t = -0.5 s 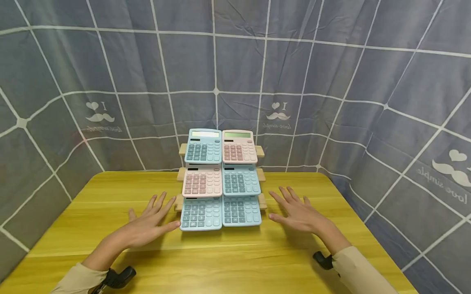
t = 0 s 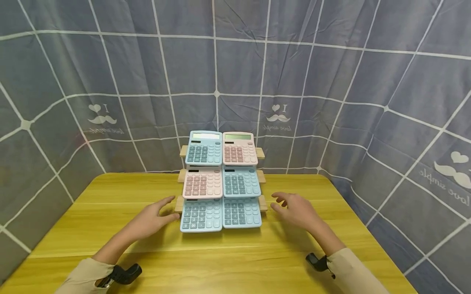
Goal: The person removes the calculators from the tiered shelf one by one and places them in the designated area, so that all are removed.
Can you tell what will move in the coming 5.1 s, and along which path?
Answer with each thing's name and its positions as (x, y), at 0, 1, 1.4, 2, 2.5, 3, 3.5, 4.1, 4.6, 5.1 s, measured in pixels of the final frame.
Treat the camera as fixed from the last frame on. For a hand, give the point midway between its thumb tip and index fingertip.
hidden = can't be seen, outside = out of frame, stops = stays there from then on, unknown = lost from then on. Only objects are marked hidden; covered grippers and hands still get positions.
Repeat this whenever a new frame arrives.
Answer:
right hand: (269, 202) (267, 191) (266, 186) (261, 181) (261, 169) (261, 163) (257, 160) (253, 157) stops

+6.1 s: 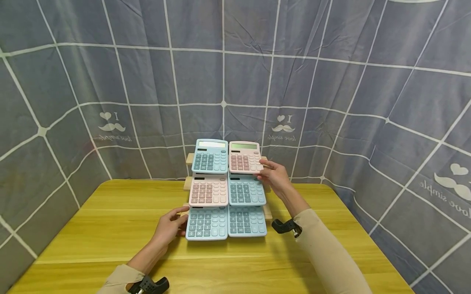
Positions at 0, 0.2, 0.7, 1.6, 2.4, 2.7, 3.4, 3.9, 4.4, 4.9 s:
pink calculator: (246, 158) (247, 158) (252, 157) (265, 157) (278, 156) (285, 158) (293, 166) (297, 171) (301, 178) (305, 184)
right hand: (258, 166) (258, 166) (264, 164) (279, 165) (293, 164) (300, 166) (308, 174) (312, 180) (316, 186) (320, 193)

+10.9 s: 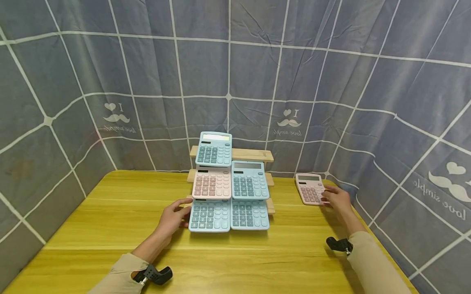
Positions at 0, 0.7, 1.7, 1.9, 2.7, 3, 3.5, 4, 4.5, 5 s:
right hand: (322, 189) (305, 179) (275, 171) (269, 169) (247, 163) (241, 161) (235, 158) (230, 156) (228, 157) (224, 160)

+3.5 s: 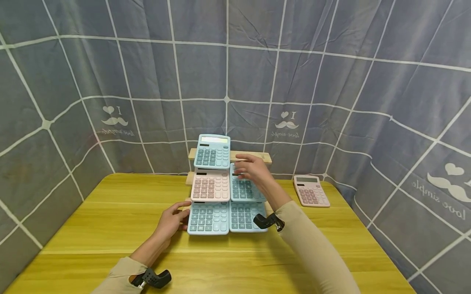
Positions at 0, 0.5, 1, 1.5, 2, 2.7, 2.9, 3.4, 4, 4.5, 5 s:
light blue calculator: (213, 152) (213, 152) (213, 152) (213, 152) (212, 152) (213, 153) (214, 153) (216, 152) (224, 152) (231, 150) (241, 149)
right hand: (233, 160) (229, 158) (227, 159) (223, 162) (223, 162) (223, 164) (224, 164) (227, 162) (235, 161) (243, 159) (253, 158)

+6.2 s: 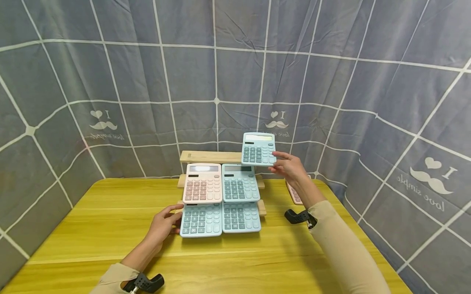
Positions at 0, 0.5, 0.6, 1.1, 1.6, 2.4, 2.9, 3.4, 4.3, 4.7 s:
light blue calculator: (259, 149) (270, 151) (272, 152) (279, 156) (284, 162) (278, 177) (275, 181) (274, 186) stops
right hand: (271, 158) (282, 160) (285, 162) (291, 165) (296, 171) (290, 184) (286, 190) (285, 194) stops

